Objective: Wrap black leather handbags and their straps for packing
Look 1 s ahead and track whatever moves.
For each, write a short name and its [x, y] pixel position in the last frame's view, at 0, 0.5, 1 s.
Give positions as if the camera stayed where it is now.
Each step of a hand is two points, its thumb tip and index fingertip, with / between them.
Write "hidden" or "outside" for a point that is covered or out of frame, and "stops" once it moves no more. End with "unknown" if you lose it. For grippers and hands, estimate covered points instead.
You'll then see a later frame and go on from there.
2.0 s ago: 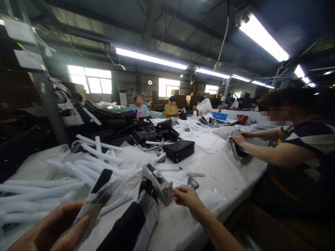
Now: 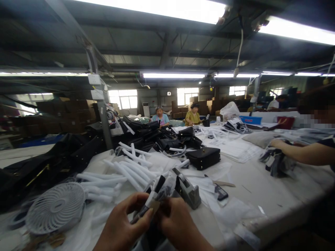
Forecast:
black handbag with strap in white wrapping: [154, 222] [156, 211] [151, 232]
left hand: [152, 211]/[153, 204] [149, 218]/[149, 197] [130, 185]/[136, 182]
right hand: [157, 215]/[153, 220] [147, 199]/[147, 196] [178, 206]/[177, 200]

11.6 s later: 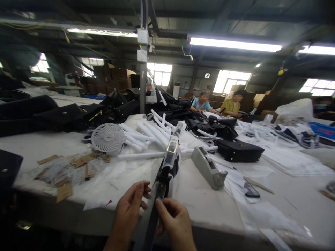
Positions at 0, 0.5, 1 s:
black handbag with strap in white wrapping: [167, 176] [166, 166] [163, 163]
left hand: [146, 185]/[150, 187] [156, 194]/[155, 193] [152, 196]/[153, 194]
right hand: [156, 200]/[154, 210] [158, 193]/[156, 205] [154, 191]/[154, 205]

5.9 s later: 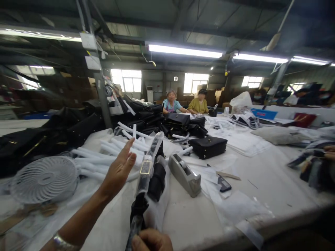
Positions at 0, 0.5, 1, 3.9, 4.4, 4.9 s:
left hand: [138, 156]/[138, 143] [107, 197]/[110, 191] outside/[127, 250] unknown

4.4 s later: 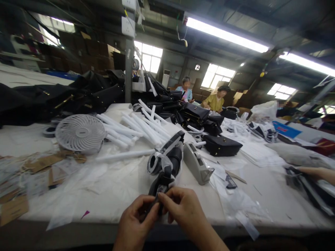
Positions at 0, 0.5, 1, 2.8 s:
black handbag with strap in white wrapping: [167, 167] [167, 169] [169, 168] [159, 164]
left hand: [161, 203]/[159, 205] [160, 203]/[160, 206] [162, 204]/[160, 212] unknown
right hand: [157, 195]/[161, 209] [162, 200]/[163, 199] [161, 202]/[161, 197] [195, 148]/[191, 146]

